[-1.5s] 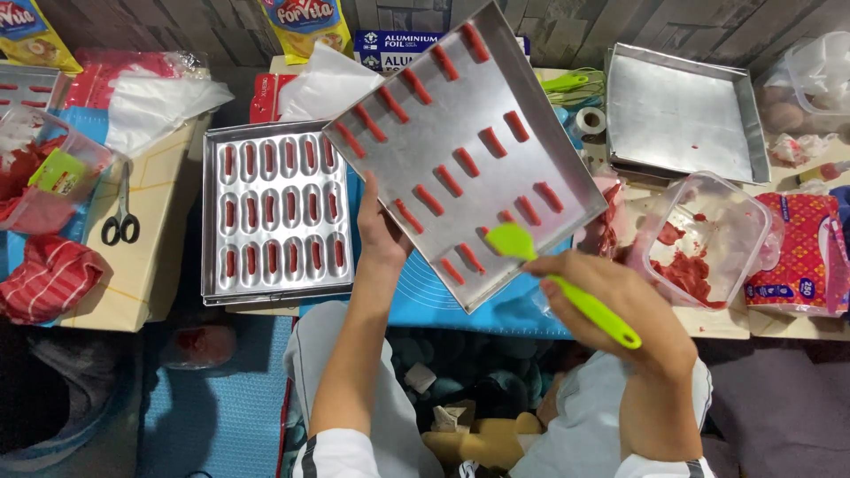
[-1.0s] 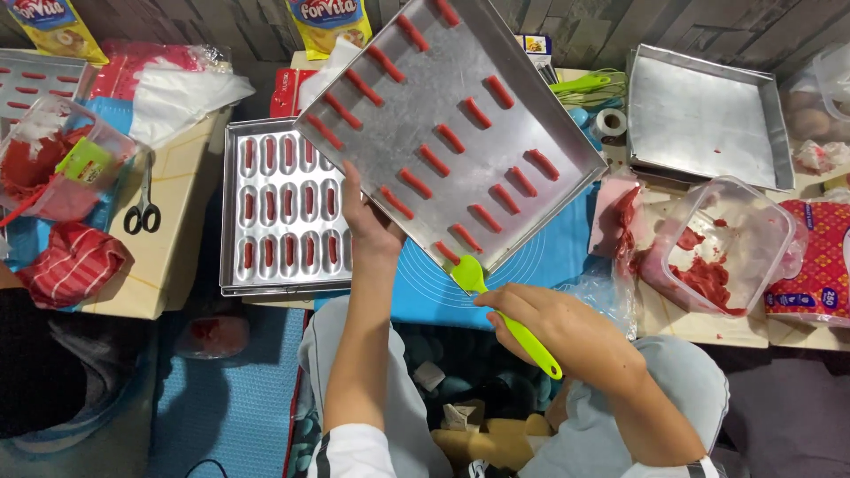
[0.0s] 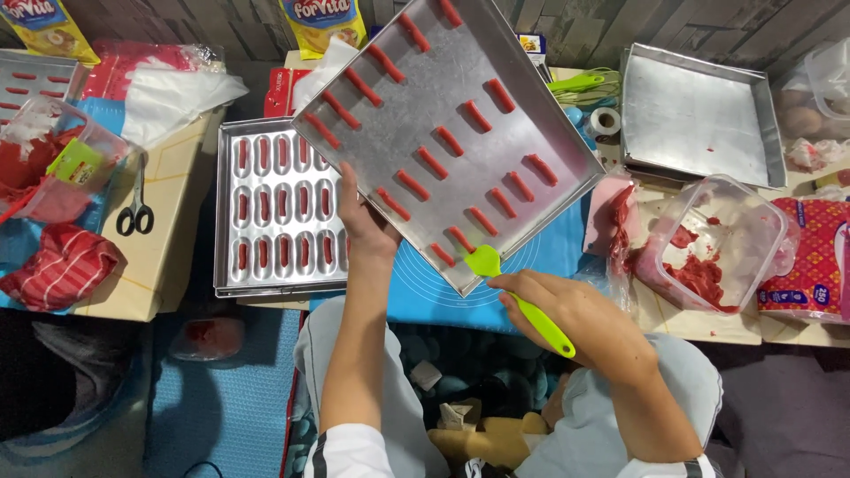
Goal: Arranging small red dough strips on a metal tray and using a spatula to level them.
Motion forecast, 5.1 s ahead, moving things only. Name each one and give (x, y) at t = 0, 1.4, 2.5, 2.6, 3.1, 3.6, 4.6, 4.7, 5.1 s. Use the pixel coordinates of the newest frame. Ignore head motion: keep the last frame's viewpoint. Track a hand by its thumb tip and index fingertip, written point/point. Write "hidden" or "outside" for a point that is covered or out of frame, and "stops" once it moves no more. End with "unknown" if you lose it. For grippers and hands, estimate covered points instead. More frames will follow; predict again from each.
lime green silicone spatula: (519, 301) (575, 270) (619, 250) (622, 246) (658, 248) (600, 239) (532, 270) (539, 268) (517, 281)
left hand: (332, 165)/(373, 152) (334, 147)/(372, 158) (353, 172)/(369, 149) (354, 172)/(371, 149) (352, 171)/(369, 150) (356, 170)/(373, 153) (348, 166)/(385, 155) stops
right hand: (509, 303)/(498, 291) (556, 287)/(547, 263) (600, 247)/(594, 243) (601, 245)/(591, 233) (633, 232)/(625, 223) (578, 247)/(573, 222) (516, 280)/(502, 255) (523, 274)/(512, 236) (499, 295)/(484, 261)

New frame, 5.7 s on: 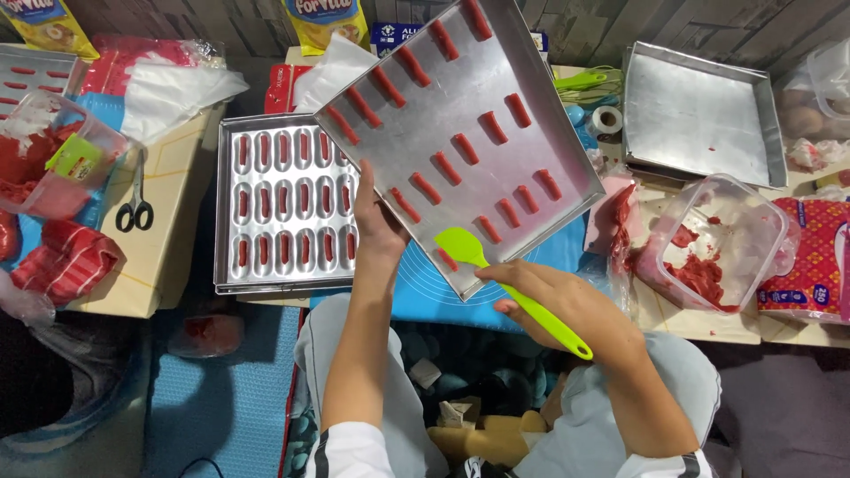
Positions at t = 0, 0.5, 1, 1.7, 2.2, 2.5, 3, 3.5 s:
flat metal tray with red dough strips: (458, 139) (488, 156) (469, 142) (471, 152) (455, 200) (338, 203) (272, 217) (275, 210)
lime green silicone spatula: (514, 292) (545, 280) (525, 289) (614, 285) (698, 301) (630, 326) (612, 326) (585, 320)
left hand: (350, 167)/(388, 152) (382, 173)/(420, 164) (352, 170)/(388, 156) (378, 170)/(398, 155) (366, 184)/(378, 169) (231, 165)/(261, 153) (160, 165)/(181, 173) (182, 158)/(194, 163)
right hand: (499, 307)/(478, 274) (532, 276)/(511, 277) (512, 286)/(500, 287) (589, 277)/(573, 274) (691, 295)/(654, 290) (653, 315)/(628, 324) (631, 317)/(613, 319) (605, 308)/(583, 314)

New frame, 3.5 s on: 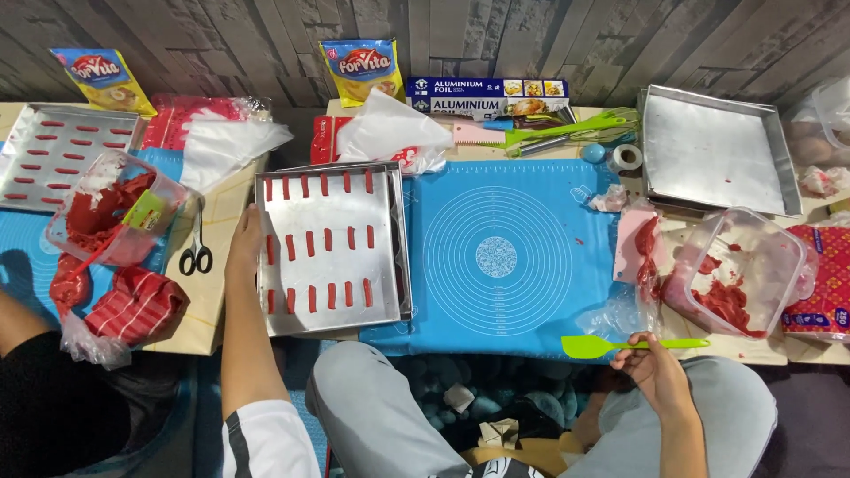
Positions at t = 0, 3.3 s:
flat metal tray with red dough strips: (328, 248) (393, 242)
lime green silicone spatula: (635, 345) (705, 343)
left hand: (252, 207)/(257, 209) outside/(529, 473)
right hand: (654, 333)/(633, 340) (746, 318)/(711, 339)

